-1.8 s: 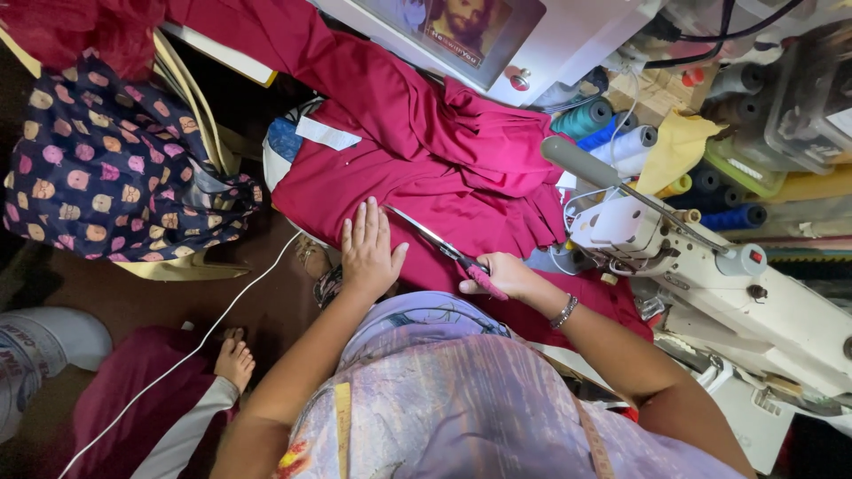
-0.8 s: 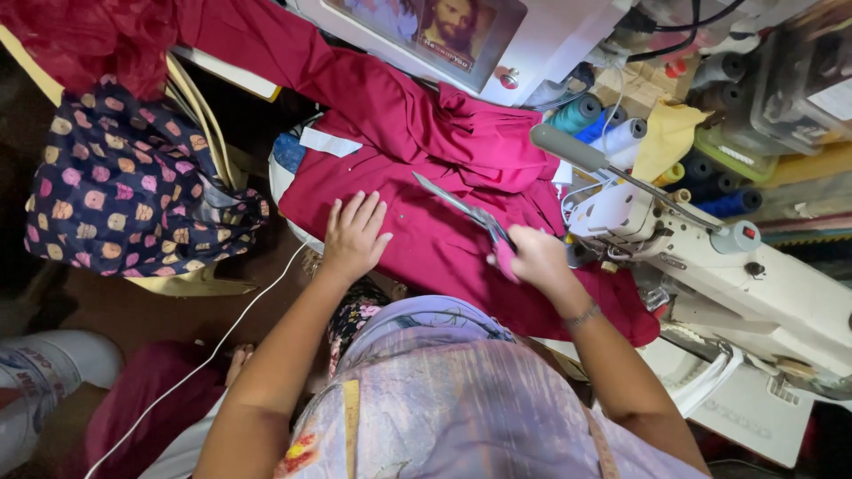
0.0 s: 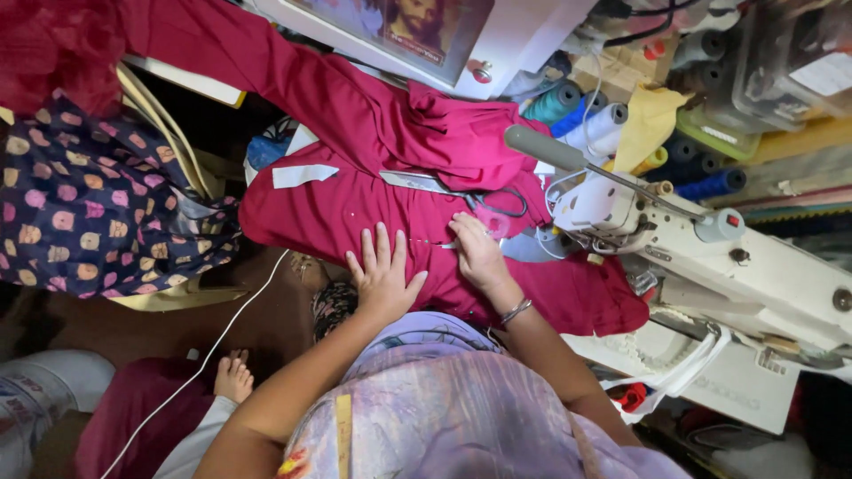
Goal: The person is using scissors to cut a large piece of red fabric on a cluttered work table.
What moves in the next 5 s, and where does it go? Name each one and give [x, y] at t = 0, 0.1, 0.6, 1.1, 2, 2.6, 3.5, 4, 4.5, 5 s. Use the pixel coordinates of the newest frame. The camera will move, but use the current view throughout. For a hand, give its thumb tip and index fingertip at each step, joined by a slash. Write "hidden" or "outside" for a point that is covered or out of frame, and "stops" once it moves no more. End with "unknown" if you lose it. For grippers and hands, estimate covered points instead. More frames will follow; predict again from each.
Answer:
pink-handled scissors: [455, 190] [455, 190] [455, 190] [455, 190] [455, 190] [455, 190] [467, 206] [492, 272] [486, 251] [457, 258]
large red fabric: [406, 206] [411, 208] [413, 212] [419, 209] [417, 205] [422, 215] [412, 205] [405, 196] [394, 197] [395, 198]
left hand: [425, 275]/[401, 233] [428, 278]/[406, 240] [389, 247]/[378, 207] [383, 246]/[371, 203] [411, 254]/[402, 212] [387, 236]/[380, 195] [337, 186]/[333, 173] [326, 205]/[305, 178] [391, 256]/[381, 226] [389, 266]/[380, 239]
right hand: [457, 236]/[449, 223] [464, 233]/[458, 220] [426, 245]/[436, 247] [428, 248]/[426, 247] [623, 256]/[626, 264] [504, 235]/[498, 223] [497, 243]/[504, 236] [517, 309]/[533, 291] [508, 289]/[522, 275] [480, 297]/[495, 279]

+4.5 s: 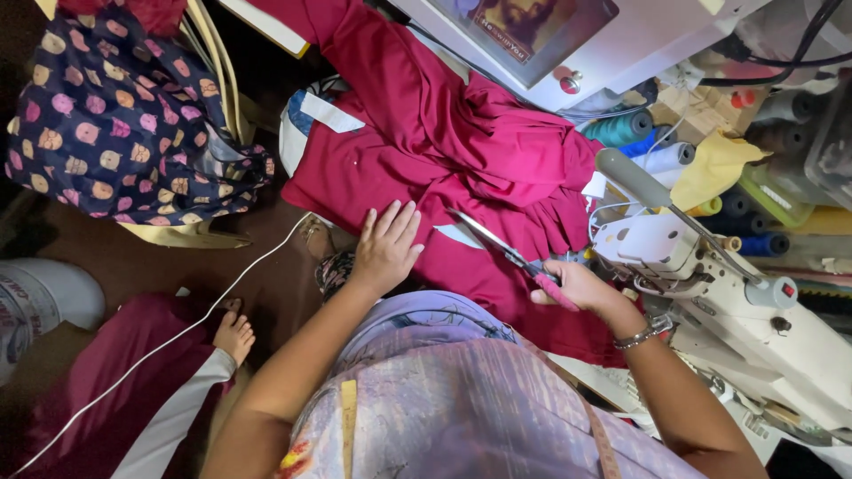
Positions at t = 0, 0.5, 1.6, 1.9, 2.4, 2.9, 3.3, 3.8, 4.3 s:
pink-handled scissors: [516, 259] [487, 261] [467, 258] [467, 258] [451, 249] [449, 247] [450, 247] [430, 230] [431, 231]
left hand: [423, 244]/[420, 212] [420, 254]/[416, 226] stops
right hand: [529, 302]/[545, 290] [502, 304]/[518, 289] [477, 301]/[500, 290] [477, 301]/[502, 291] [463, 293]/[483, 280] [468, 293]/[484, 283] [468, 289]/[485, 281] [450, 275]/[462, 264] [453, 272]/[463, 267]

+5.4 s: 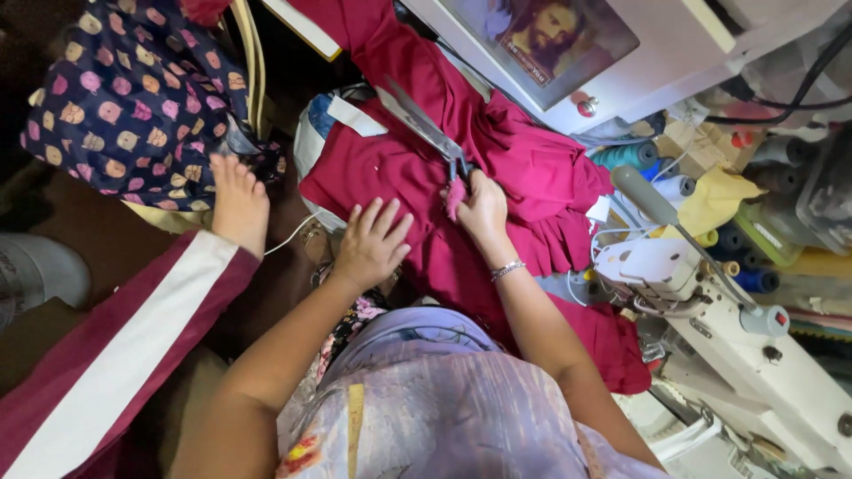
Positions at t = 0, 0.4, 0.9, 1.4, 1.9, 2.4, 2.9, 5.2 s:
pink-handled scissors: [443, 144] [485, 177] [506, 186] [506, 192] [514, 181] [508, 274] [538, 279] [489, 248]
large red fabric: [426, 186] [448, 202] [461, 210] [461, 215] [463, 205] [461, 207] [454, 218] [464, 203]
left hand: [410, 245]/[411, 215] [465, 287]/[467, 250] [479, 274]/[483, 265] [420, 190]/[427, 163] [425, 177]/[435, 147] [338, 179]/[310, 149] [322, 175]/[301, 155] unknown
right hand: [454, 200]/[467, 189] [510, 223]/[515, 204] [529, 238]/[533, 226] [518, 234]/[529, 232] [534, 226]/[542, 220] [518, 308]/[528, 307] [565, 325]/[571, 307] [465, 320]/[474, 324]

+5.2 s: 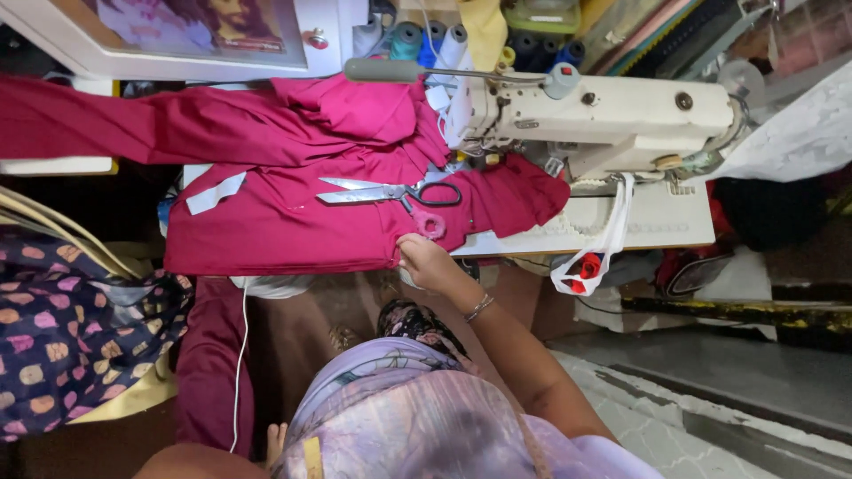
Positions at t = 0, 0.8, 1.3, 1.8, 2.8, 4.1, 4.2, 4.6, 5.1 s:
large red fabric: [313, 180] [321, 170] [319, 167] [322, 163] [306, 194] [290, 189] [291, 188] [292, 180] [297, 180]
right hand: [396, 261]/[405, 257] [520, 142]/[525, 142] [520, 141]/[520, 149] [418, 221]/[422, 224] [289, 181]/[271, 172] [289, 151]/[268, 129] [313, 173]/[301, 160] [335, 176]/[328, 167] [334, 166]/[328, 156]

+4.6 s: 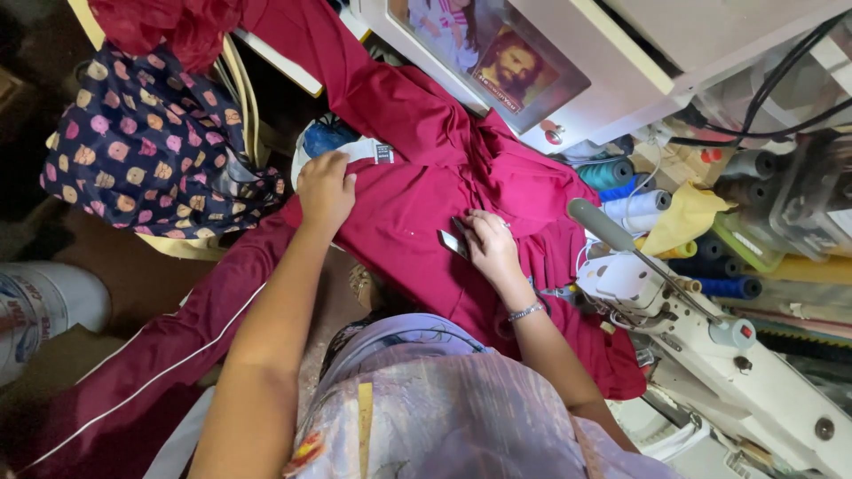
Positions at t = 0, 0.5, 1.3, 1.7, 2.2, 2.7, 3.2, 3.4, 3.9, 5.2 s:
pink-handled scissors: [462, 250] [462, 250] [462, 250] [462, 250] [462, 250] [462, 250] [462, 250] [462, 250] [462, 250] [502, 271]
left hand: [352, 176]/[345, 158] [300, 161]/[297, 158] [411, 223]/[412, 194] [310, 231]/[300, 227] [362, 264]/[361, 264] [353, 265]/[350, 269] [325, 237]/[328, 245] [307, 230]/[305, 242] [373, 225]/[356, 193] [427, 284]/[425, 249]
right hand: [464, 231]/[464, 220] [467, 218]/[468, 205] [431, 278]/[429, 270] [402, 263]/[395, 241] [400, 243]/[389, 223] [389, 261]/[386, 225] [380, 305]/[366, 277] [380, 306]/[367, 285] [416, 290]/[412, 266] [516, 318]/[519, 304]

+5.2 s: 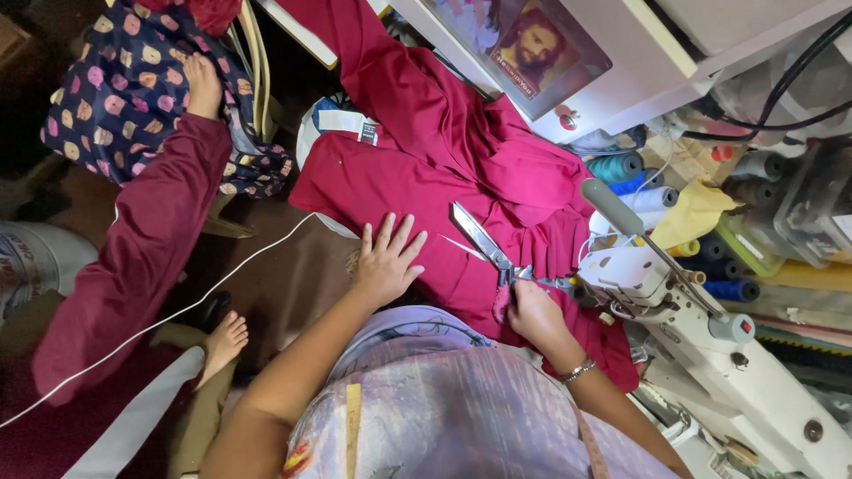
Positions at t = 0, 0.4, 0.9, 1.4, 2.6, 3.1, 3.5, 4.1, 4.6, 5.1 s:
pink-handled scissors: [499, 261] [505, 260] [497, 268] [499, 281] [478, 262] [479, 256] [478, 254] [478, 254] [472, 250] [464, 251]
left hand: [424, 267]/[425, 232] [422, 268]/[431, 241] [439, 260]/[433, 248] [435, 242]/[435, 241] [410, 244]/[404, 219] [406, 243]/[402, 216] [405, 244]/[400, 215] [405, 244]/[399, 214] [418, 248]/[391, 212] [417, 252]/[388, 213]
right hand: [510, 308]/[515, 295] [517, 305]/[522, 294] [515, 317]/[531, 307] [517, 325]/[536, 316] [493, 303]/[509, 289] [503, 297]/[517, 283] [500, 294]/[515, 281] [500, 293]/[515, 282] [491, 289]/[504, 279] [485, 290]/[494, 277]

